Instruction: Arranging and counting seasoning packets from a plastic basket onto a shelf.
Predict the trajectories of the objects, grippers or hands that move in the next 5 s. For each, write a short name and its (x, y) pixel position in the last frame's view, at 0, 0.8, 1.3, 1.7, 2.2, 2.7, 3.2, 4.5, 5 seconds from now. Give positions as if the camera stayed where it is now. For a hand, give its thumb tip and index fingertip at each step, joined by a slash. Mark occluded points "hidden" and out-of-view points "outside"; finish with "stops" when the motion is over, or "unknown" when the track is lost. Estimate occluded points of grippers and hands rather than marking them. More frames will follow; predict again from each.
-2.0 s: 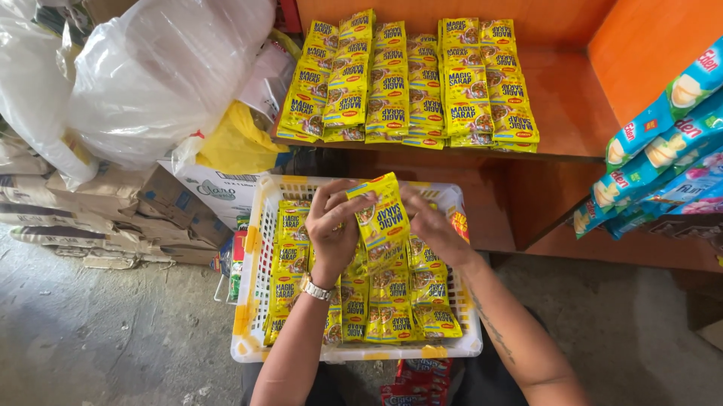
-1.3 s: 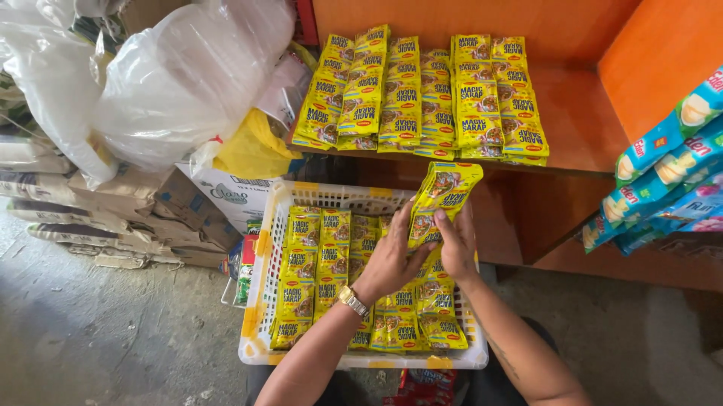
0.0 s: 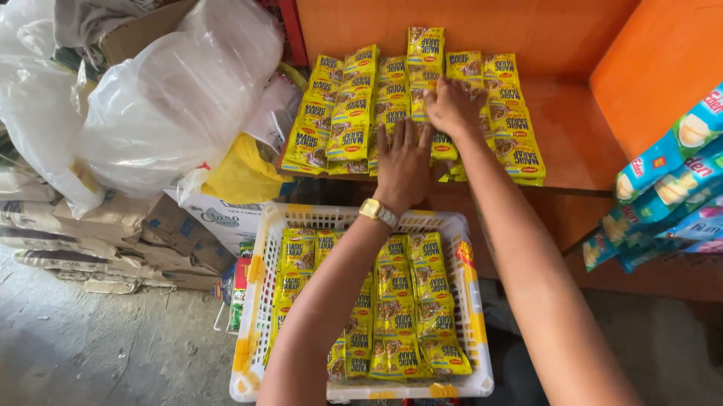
yellow Magic Sarap sachet strip: (427, 96) (425, 101) (429, 104) (437, 120) stops
yellow Magic Sarap sachet strip: (328, 250) (328, 250) (328, 250) (328, 250) (332, 301) (360, 300) (417, 272) (369, 292) (388, 282)
left hand: (450, 162)/(426, 117) (426, 160)/(447, 133) (425, 160)/(446, 130) (387, 205)/(382, 181) (347, 281)/(314, 240) (358, 253)/(354, 245) (414, 304)/(413, 285) (342, 242)/(353, 244) (391, 274)/(398, 264)
right hand: (431, 86)/(447, 71) (397, 56)/(412, 25) (396, 54)/(419, 36) (392, 139)/(384, 115) (375, 265)/(370, 260) (365, 319)/(384, 303) (452, 220)/(434, 211) (381, 308)/(370, 294) (419, 239)/(411, 240)

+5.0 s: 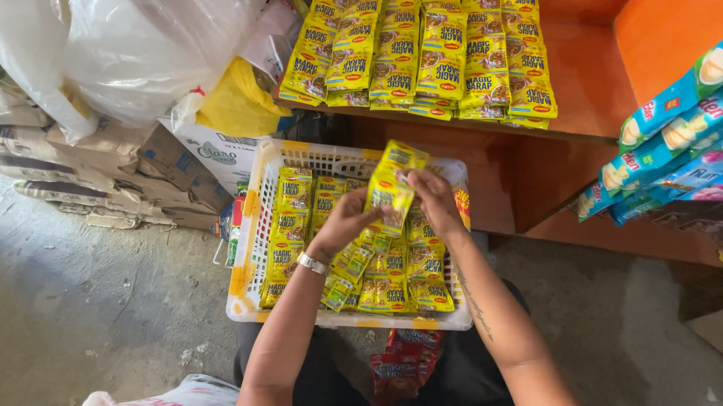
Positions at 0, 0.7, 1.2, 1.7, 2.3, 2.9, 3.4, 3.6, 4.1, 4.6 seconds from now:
yellow Magic Sarap sachet strip: (382, 214) (377, 218) (400, 210) (376, 220) (378, 218) (399, 206) (389, 200) (392, 197) (404, 201) (397, 194)
left hand: (386, 208)/(392, 200) (374, 198)/(372, 183) (389, 215)/(388, 199) (359, 189)/(359, 167) (373, 189)/(366, 182) (399, 211)/(395, 200) (386, 200)/(386, 193) (389, 199)/(393, 191) (401, 220)/(399, 213) (393, 213)/(387, 188)
right hand: (415, 177)/(407, 178) (398, 187)/(387, 189) (410, 191)/(407, 173) (388, 211)/(381, 191) (391, 196)/(412, 190) (416, 189)/(419, 168) (392, 199)/(390, 183) (397, 194)/(391, 185) (417, 182)/(415, 165) (408, 198)/(407, 177)

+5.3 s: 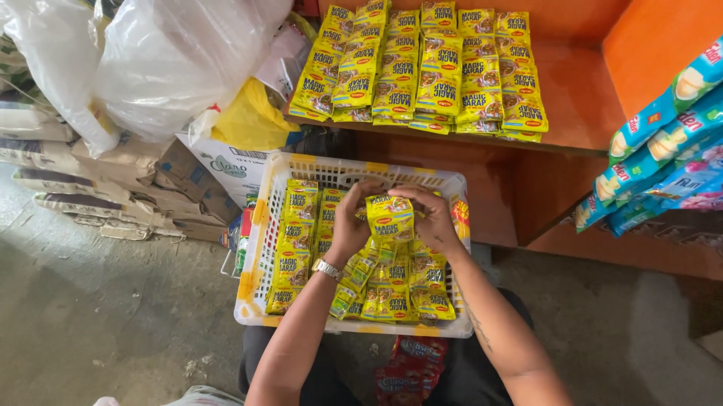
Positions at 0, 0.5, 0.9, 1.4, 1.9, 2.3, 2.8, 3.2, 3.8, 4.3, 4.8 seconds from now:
yellow Magic Sarap sachet strip: (389, 223) (382, 232) (381, 232) (402, 219) (397, 209) (391, 233) (416, 230) (405, 236) (403, 232) (404, 232) (381, 216)
left hand: (385, 212)/(380, 185) (374, 210)/(378, 190) (369, 206)/(372, 183) (365, 191)/(376, 178) (390, 210)/(378, 196) (407, 233)/(390, 199) (392, 220)/(387, 174) (382, 216)/(391, 187) (386, 219)/(385, 179) (379, 209)/(384, 184) (363, 199)/(367, 176)
right hand: (400, 211)/(392, 191) (395, 215)/(391, 185) (400, 209)/(385, 195) (418, 187)/(411, 181) (402, 202)/(408, 175) (397, 219)/(388, 198) (424, 195)/(407, 192) (414, 198)/(401, 184) (403, 215)/(401, 192) (401, 215)/(398, 184) (403, 200)/(383, 191)

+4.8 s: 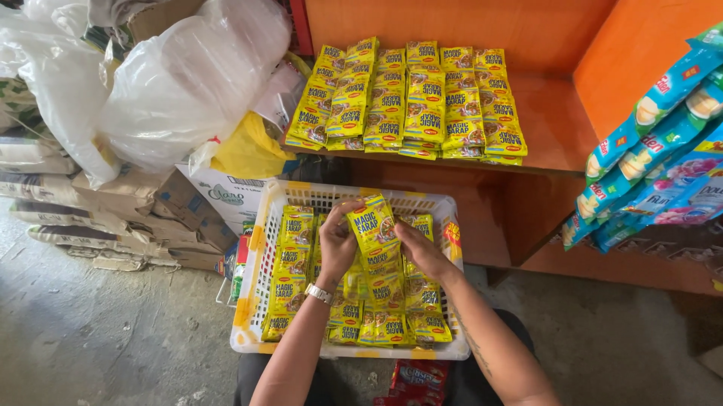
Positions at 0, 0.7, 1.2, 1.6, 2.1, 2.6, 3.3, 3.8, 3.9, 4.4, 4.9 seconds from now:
yellow Magic Sarap sachet strip: (377, 242) (377, 241) (356, 225) (402, 200) (398, 49) (385, 78) (374, 76) (387, 97) stops
yellow Magic Sarap sachet strip: (385, 302) (385, 302) (385, 302) (385, 302) (385, 302) (385, 302) (385, 302) (389, 282) (385, 285) (371, 285) (393, 253)
left hand: (359, 226)/(363, 204) (380, 228)/(363, 191) (350, 212)/(327, 180) (393, 245)/(365, 204) (397, 129)/(370, 88) (403, 128)/(377, 100) (370, 189)/(350, 151) (368, 265)/(360, 256) (373, 268)/(368, 264) (373, 253)/(363, 237) (365, 191)/(359, 173)
right hand: (397, 226)/(378, 218) (382, 250)/(394, 218) (365, 260)/(380, 216) (388, 235)/(421, 196) (401, 27)/outside (394, 77)/(395, 59) (353, 139)/(353, 124) (386, 257)/(389, 232) (390, 262)/(394, 232) (373, 248)/(373, 225) (376, 246)/(370, 233)

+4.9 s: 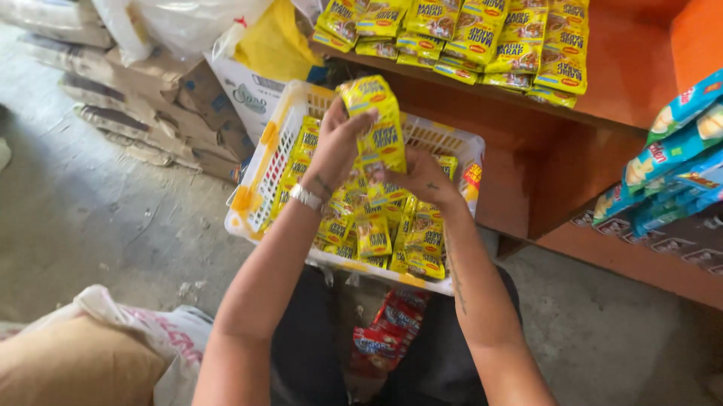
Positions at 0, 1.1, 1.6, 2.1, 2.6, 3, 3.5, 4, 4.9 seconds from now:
yellow Magic Sarap sachet strip: (378, 152) (398, 165) (378, 153) (398, 117) (389, 124) (389, 119) (392, 122) (403, 145) (401, 149)
left hand: (373, 112)/(371, 93) (420, 150)/(424, 144) (383, 120)/(388, 128) (404, 133)/(406, 124) (399, 122)/(399, 109) (393, 118)/(392, 101) (399, 122)/(378, 99) (396, 135)/(405, 120) (397, 140)/(410, 116)
right hand: (377, 176)/(374, 163) (461, 132)/(430, 128) (405, 157)/(400, 142) (433, 144)/(436, 113) (432, 140)/(436, 123) (407, 149)/(407, 137) (414, 145)/(414, 133) (430, 142)/(427, 128) (423, 155)/(425, 137)

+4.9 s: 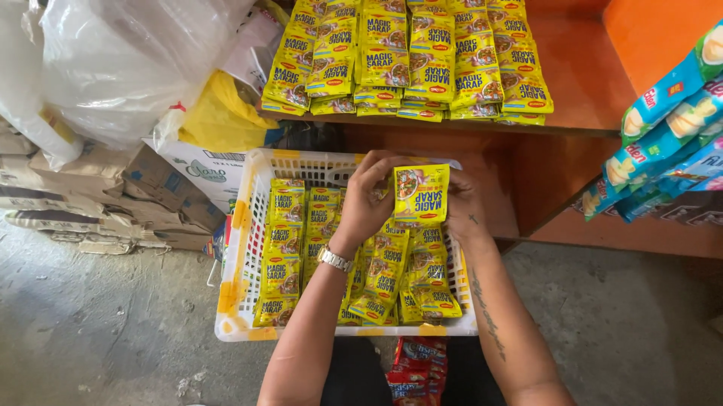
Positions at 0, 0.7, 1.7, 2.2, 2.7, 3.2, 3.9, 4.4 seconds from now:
yellow Magic Sarap sachet strip: (416, 205) (416, 223) (421, 218) (399, 205) (429, 185) (439, 202) (426, 218) (438, 217)
left hand: (399, 184)/(408, 158) (395, 180)/(399, 162) (387, 182)/(399, 161) (375, 183)/(398, 155) (418, 212)/(415, 170) (409, 195)/(410, 165) (397, 188)/(401, 160) (404, 191)/(397, 172)
right hand: (424, 188)/(422, 170) (425, 184)/(427, 165) (432, 186)/(430, 152) (397, 204)/(405, 161) (437, 181)/(452, 166) (423, 194)/(420, 164) (432, 182)/(420, 164) (440, 187)/(436, 170)

